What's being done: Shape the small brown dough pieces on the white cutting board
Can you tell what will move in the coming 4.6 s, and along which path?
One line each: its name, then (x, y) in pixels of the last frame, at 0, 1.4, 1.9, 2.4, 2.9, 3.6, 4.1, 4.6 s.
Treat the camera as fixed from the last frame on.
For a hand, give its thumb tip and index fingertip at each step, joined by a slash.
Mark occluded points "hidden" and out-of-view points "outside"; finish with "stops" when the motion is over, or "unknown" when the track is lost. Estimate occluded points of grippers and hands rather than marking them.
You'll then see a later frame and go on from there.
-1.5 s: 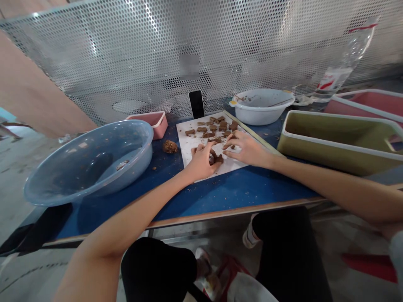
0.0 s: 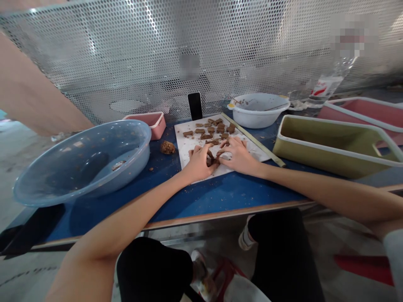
oblong brown dough piece: (210, 159) (210, 159) (208, 163) (207, 167) (207, 168) hidden hidden hidden
left hand: (218, 165)/(215, 146) (218, 164)/(216, 147) (211, 160)/(214, 160) (213, 165)/(213, 163) (215, 166)/(214, 163) (213, 164)/(213, 161) stops
right hand: (217, 158)/(218, 158) (218, 156)/(217, 159) (230, 153)/(223, 157) (227, 157)/(222, 159) stops

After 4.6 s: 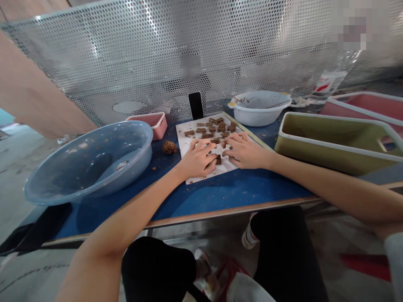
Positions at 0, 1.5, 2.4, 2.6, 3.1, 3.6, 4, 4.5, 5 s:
small brown dough piece: hidden hidden hidden hidden hidden hidden (233, 134) (225, 143) (224, 145)
left hand: (214, 161)/(215, 161) (206, 149)/(211, 147) (204, 148)/(210, 148) (204, 148)/(210, 147) (203, 147)/(210, 147) stops
right hand: (227, 156)/(225, 157) (226, 150)/(219, 151) (221, 156)/(217, 157) (221, 156)/(217, 158) (221, 157)/(217, 157) (231, 147)/(226, 143) (230, 148)/(230, 148) (224, 147)/(221, 146) (222, 146)/(225, 150)

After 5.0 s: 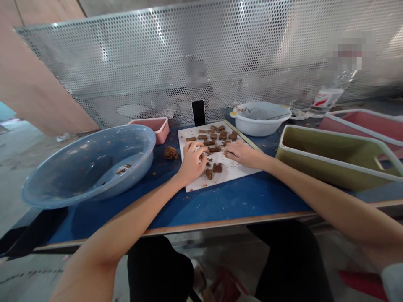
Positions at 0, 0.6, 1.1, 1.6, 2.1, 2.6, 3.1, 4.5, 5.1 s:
left hand: (203, 154)/(208, 154) (203, 155)/(209, 154) (206, 156)/(211, 155) (206, 156)/(211, 155) (207, 157)/(211, 157) (206, 158)/(211, 158) (217, 162)/(218, 155) (208, 154)/(213, 155) (208, 155)/(212, 158)
right hand: (223, 154)/(226, 158) (221, 158)/(216, 155) (223, 155)/(217, 159) (217, 161)/(220, 161) (218, 157)/(219, 157) (218, 159)/(218, 159) (219, 159)/(217, 158) (220, 156)/(221, 158) (218, 159)/(216, 155)

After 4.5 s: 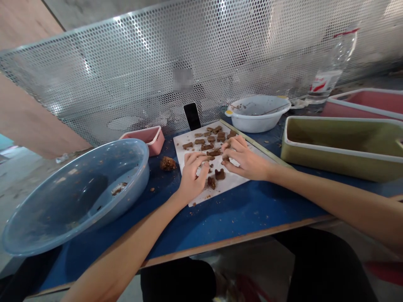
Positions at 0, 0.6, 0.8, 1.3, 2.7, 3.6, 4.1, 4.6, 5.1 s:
small brown dough piece: (225, 160) (220, 163) (221, 163) (223, 165) (218, 165) (218, 172) (218, 172) (222, 169) (223, 169)
right hand: (222, 162)/(223, 163) (219, 165)/(217, 160) (220, 164)/(218, 161) (221, 165)/(221, 166) (221, 165)/(217, 163) (234, 163)/(221, 171) (233, 165)/(222, 172) (227, 170)/(222, 171) (227, 172)/(224, 170)

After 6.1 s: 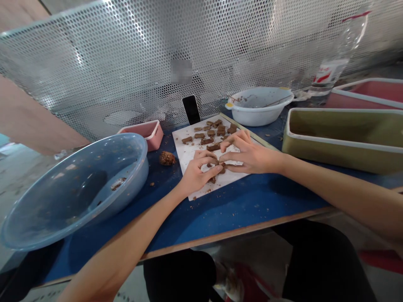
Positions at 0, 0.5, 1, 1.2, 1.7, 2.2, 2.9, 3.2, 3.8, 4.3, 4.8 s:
small brown dough piece: (221, 164) (221, 163) (222, 158) (224, 150) (229, 151) (223, 152) (217, 157) (218, 159) (218, 158) (218, 159) (220, 156)
left hand: (224, 165)/(220, 169) (224, 166)/(220, 170) (222, 166)/(219, 167) (220, 165)/(217, 165) (213, 156)/(213, 160) (212, 153)/(212, 161) (216, 155)/(220, 160) (219, 159)/(221, 162) (217, 158)/(222, 162) (212, 154)/(217, 156) (207, 156)/(215, 153)
right hand: (226, 165)/(219, 162) (224, 164)/(220, 163) (221, 163)/(220, 162) (223, 154)/(222, 154) (227, 155)/(231, 156) (222, 156)/(221, 150) (218, 161)/(211, 151) (219, 163)/(210, 155) (219, 161)/(211, 156) (218, 160)/(216, 156) (221, 156)/(218, 156)

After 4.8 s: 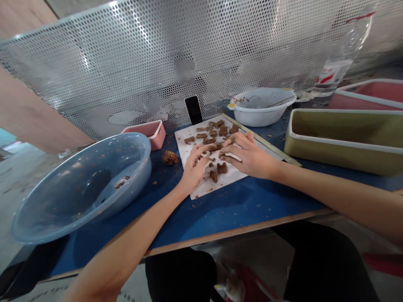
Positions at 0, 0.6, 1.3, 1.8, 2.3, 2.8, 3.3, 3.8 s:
small brown dough piece: (222, 156) (224, 157) (225, 159) (269, 139) (318, 117) hidden hidden hidden
chunky brown dough piece: (234, 129) (234, 129) (234, 129) (234, 129) (234, 129) (228, 133) (227, 146) (224, 151)

